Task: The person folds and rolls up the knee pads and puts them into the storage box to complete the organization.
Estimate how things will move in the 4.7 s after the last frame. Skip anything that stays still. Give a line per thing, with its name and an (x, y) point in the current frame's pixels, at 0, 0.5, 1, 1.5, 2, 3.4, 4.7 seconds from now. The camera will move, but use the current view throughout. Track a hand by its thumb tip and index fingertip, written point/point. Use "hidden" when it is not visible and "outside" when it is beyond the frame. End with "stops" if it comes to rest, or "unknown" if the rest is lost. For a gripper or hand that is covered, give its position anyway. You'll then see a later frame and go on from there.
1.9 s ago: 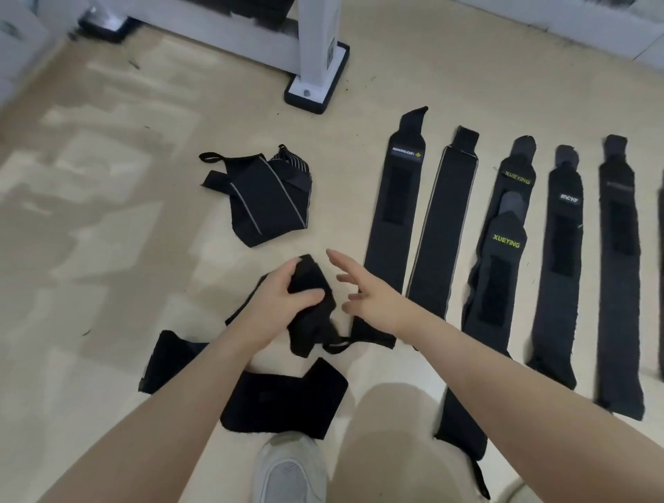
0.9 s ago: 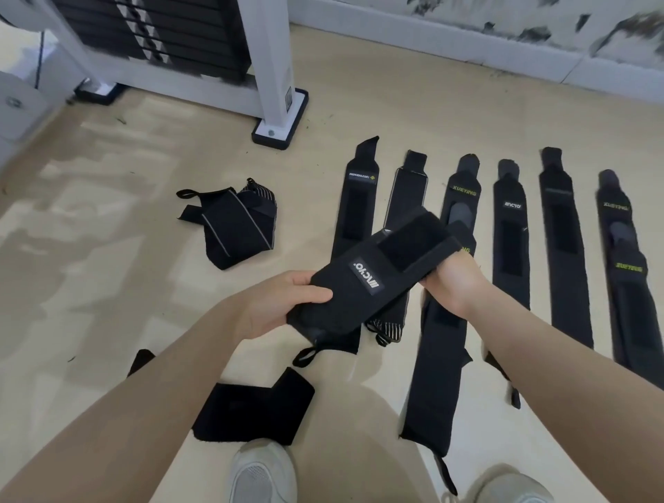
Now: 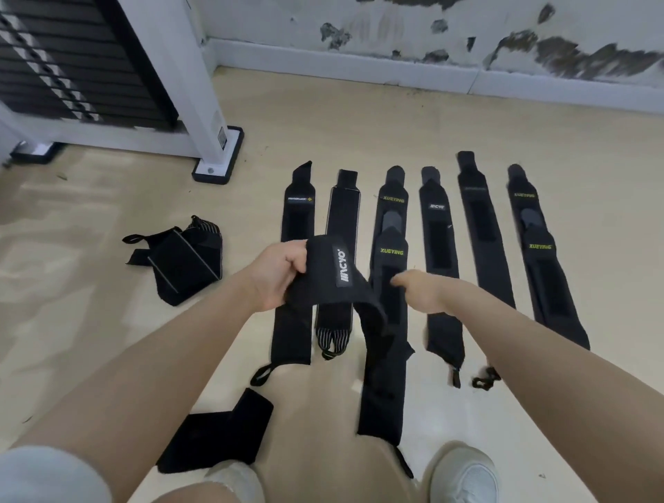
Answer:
black wrap with white INCYO label: (348, 285) (394, 288) (444, 268) (461, 304) (450, 306) (455, 302) (451, 312)
left hand: (302, 274)/(335, 263) (395, 238)/(398, 232) (407, 236)/(434, 267) (465, 309)/(461, 310) (449, 316)/(447, 309) (455, 318)/(455, 327) (433, 344)/(419, 323)
right hand: (407, 296)/(386, 282) (416, 230)/(378, 262) (457, 241)/(457, 209) (472, 270)/(466, 244) (450, 230)/(446, 228) (438, 226)/(440, 221) (458, 367)/(452, 346)

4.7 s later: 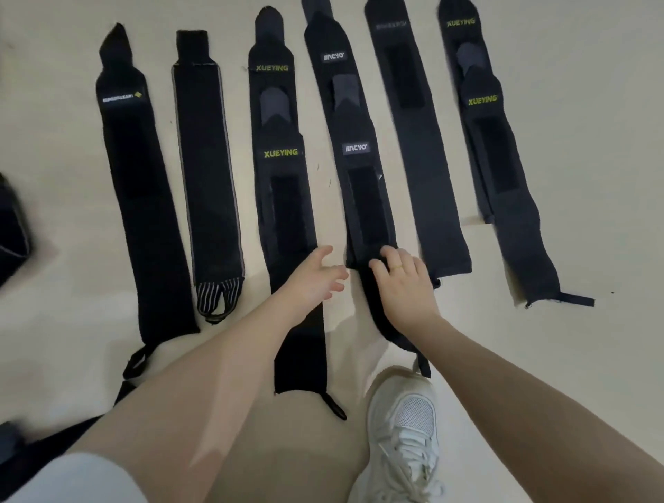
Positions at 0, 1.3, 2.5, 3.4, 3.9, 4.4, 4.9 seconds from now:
black wrap with white INCYO label: (371, 223) (373, 204) stops
black XTEP wrap: (52, 444) (52, 444) (52, 361) (349, 258) (348, 225) (155, 281) outside
left hand: (348, 272)/(334, 246) outside outside (340, 203)/(363, 186) (329, 178)/(332, 164) (108, 233)/(134, 230) outside
right hand: (388, 288)/(378, 264) (32, 452)/(55, 400) (36, 292)/(23, 284) (377, 195)/(363, 190) (352, 151)/(337, 115) (131, 217)/(131, 204) outside

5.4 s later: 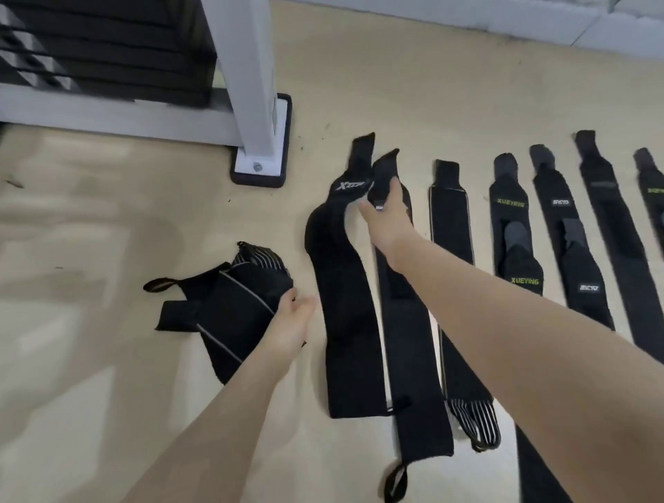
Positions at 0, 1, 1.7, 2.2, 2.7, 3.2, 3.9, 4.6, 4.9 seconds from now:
black XTEP wrap: (204, 287) (204, 287) (204, 287) (284, 438) (537, 483) outside outside outside outside
black wrap with grey edging and striped end: (239, 311) (239, 311) (239, 311) (332, 367) (528, 395) (599, 424) (565, 428) (567, 404) (567, 404)
left hand: (316, 292)/(297, 285) (346, 345)/(344, 281) (296, 344)/(269, 280) (335, 369)/(350, 316) (551, 346)/(503, 329) (539, 375)/(545, 397) (536, 426)/(531, 468) (448, 430)/(458, 403) (442, 422)/(456, 401)
right hand: (358, 197)/(390, 179) (346, 263)/(339, 227) (371, 321)/(356, 295) (376, 343)/(371, 331) (543, 358)/(524, 356) (635, 405)/(641, 423) (610, 375)/(554, 358) (526, 482)/(513, 460) outside

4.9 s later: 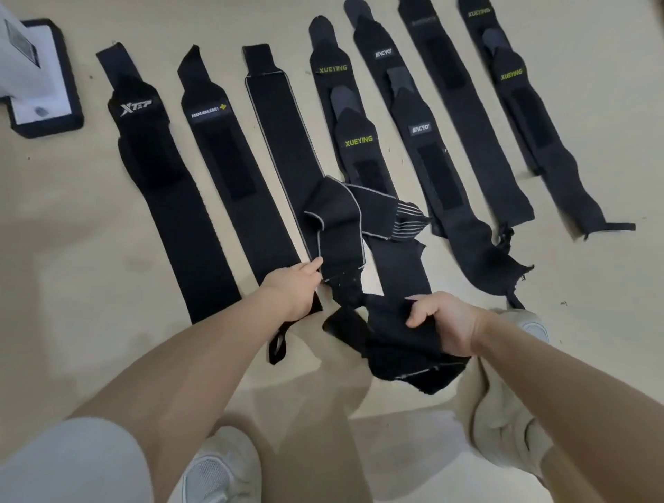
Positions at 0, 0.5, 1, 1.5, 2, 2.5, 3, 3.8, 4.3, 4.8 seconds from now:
black XTEP wrap: (405, 347) (316, 308) (285, 341) (247, 241) (278, 219) (289, 250) (228, 272) (289, 240) (205, 274) (245, 309)
left hand: (301, 285)/(319, 267) (298, 227)/(304, 225) (308, 279)/(290, 271) (268, 173)/(258, 164) (276, 136)/(276, 123) (253, 142)/(255, 139) (151, 178)/(168, 183) (157, 135)/(158, 109) (158, 149)/(155, 109) (194, 167)/(207, 163)
right hand: (410, 326)/(375, 323) (341, 227)/(322, 232) (327, 249)/(320, 245) (341, 202)/(318, 174) (364, 179)/(331, 167) (315, 171)/(297, 199) (297, 170)/(302, 199) (359, 138)/(274, 203) (344, 303)/(329, 291) (347, 331)/(333, 331)

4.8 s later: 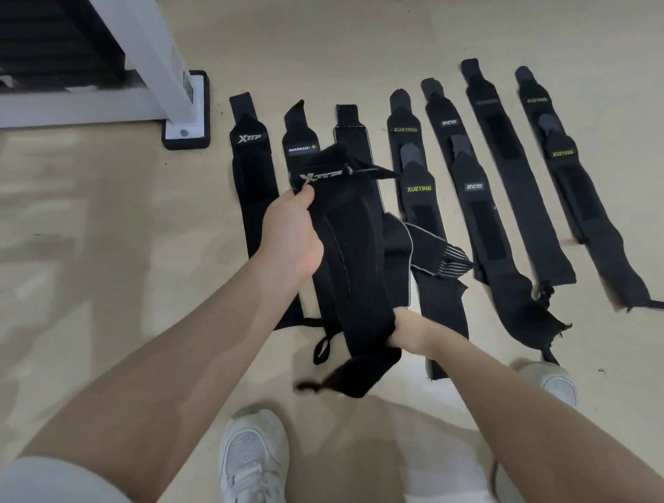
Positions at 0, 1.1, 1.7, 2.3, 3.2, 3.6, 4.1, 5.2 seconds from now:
black XTEP wrap: (358, 280) (300, 286) (280, 253) (281, 237) (296, 260) (275, 273) (263, 286) (280, 283)
black wrap with grey edging and striped end: (407, 251) (407, 251) (407, 251) (407, 251) (407, 251) (407, 251) (407, 251) (491, 235)
left hand: (313, 187)/(316, 186) (273, 243)/(290, 231) (245, 206)/(251, 203) (251, 202)/(255, 206) (258, 216)/(257, 209) (270, 227)/(260, 211) (274, 256)/(262, 205) (431, 188)/(439, 211)
right hand: (391, 344)/(380, 340) (284, 155)/(274, 149) (266, 186)/(267, 167) (280, 198)/(265, 169) (318, 276)/(325, 271) (293, 318)/(288, 313) (292, 305)/(303, 317) (509, 239)/(460, 227)

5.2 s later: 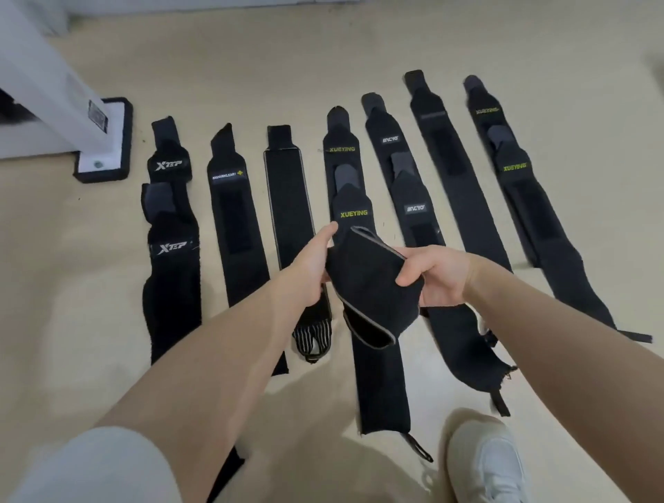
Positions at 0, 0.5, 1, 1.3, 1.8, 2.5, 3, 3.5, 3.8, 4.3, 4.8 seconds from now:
black wrap with grey edging and striped end: (373, 285) (389, 276) (361, 278) (357, 288) (363, 283) (343, 278) (345, 311) (312, 316) (303, 308) (305, 257) (310, 264)
left hand: (340, 221)/(357, 244) (362, 230)/(367, 214) (358, 283)/(360, 287) (325, 271)/(334, 264) (315, 266)/(330, 260) (341, 261)/(349, 255) (329, 415)/(324, 411) (288, 391)/(296, 397) (295, 269)/(279, 259) (295, 249)/(301, 258) (293, 253)/(289, 267)
right hand: (398, 288)/(353, 271) (392, 206)/(372, 210) (360, 205)/(345, 191) (352, 202)/(331, 243) (421, 305)/(422, 323) (387, 220)/(343, 248) (342, 203)/(306, 212) (332, 186)/(322, 226) (300, 237)/(290, 250) (296, 183)/(298, 181) (292, 183)/(296, 183)

